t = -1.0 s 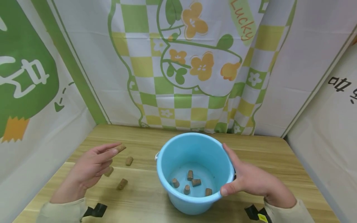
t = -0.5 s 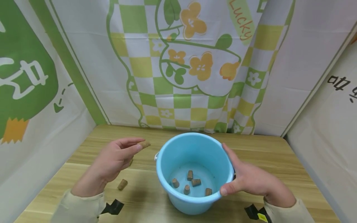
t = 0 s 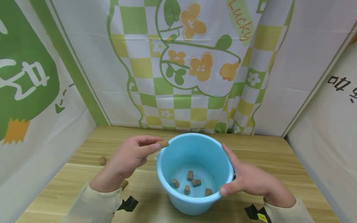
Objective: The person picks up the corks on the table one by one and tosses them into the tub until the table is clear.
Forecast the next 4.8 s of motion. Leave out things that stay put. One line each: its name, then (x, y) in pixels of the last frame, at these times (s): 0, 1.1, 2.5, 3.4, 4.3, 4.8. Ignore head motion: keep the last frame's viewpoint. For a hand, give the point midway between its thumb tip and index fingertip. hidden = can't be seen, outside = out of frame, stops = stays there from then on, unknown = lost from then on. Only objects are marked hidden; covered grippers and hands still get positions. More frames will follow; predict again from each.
brown cork: (163, 144) (185, 179) stops
left hand: (158, 143) (168, 139) (96, 146) (104, 165) (109, 166) (110, 169)

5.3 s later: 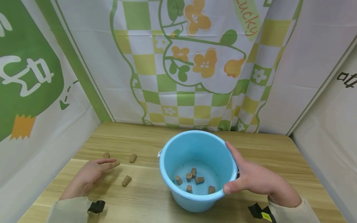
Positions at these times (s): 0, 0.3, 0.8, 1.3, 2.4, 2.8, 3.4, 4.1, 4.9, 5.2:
brown cork: (115, 164) (120, 159) (128, 151) (142, 142) (175, 135) (180, 136) (203, 190) stops
left hand: (114, 160) (118, 155) (126, 148) (140, 140) (173, 134) (177, 136) (165, 128) (123, 125) (99, 152) (100, 152)

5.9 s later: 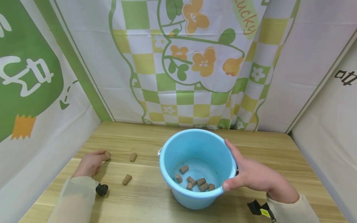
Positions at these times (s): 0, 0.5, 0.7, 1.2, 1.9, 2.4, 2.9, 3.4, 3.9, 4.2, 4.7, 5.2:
brown cork: (107, 155) (107, 158) (108, 157) (112, 146) (131, 134) (153, 133) (175, 136) (183, 139) (212, 184) stops
left hand: (104, 152) (106, 154) (105, 154) (109, 142) (129, 131) (152, 130) (170, 133) (177, 136) (177, 139) (171, 137) (152, 135) (126, 143)

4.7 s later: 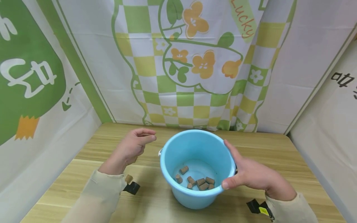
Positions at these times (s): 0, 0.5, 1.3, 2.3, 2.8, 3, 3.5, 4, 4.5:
brown cork: (128, 179) (128, 179) (128, 179) (128, 179) (129, 180) (129, 180) (130, 179) (132, 168) (138, 158)
left hand: (152, 136) (127, 144) (115, 164) (123, 167) (128, 173) (128, 175) (128, 174) (130, 164) (136, 154)

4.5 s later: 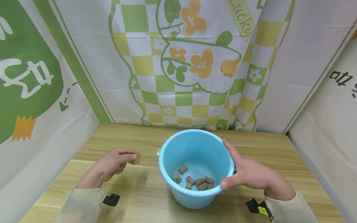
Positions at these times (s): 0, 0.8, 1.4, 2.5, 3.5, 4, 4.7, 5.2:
brown cork: (137, 158) (149, 148) (165, 146) (188, 142) (191, 166) stops
left hand: (134, 154) (145, 145) (161, 144) (181, 135) (140, 129) (127, 149) (131, 156) (132, 158)

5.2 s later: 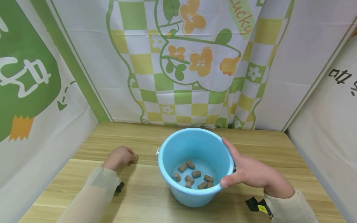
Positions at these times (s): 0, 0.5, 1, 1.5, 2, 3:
brown cork: (136, 159) (136, 160) (135, 155) (141, 135) (155, 132) (187, 144)
left hand: (132, 157) (132, 159) (133, 154) (137, 134) (152, 130) (180, 138)

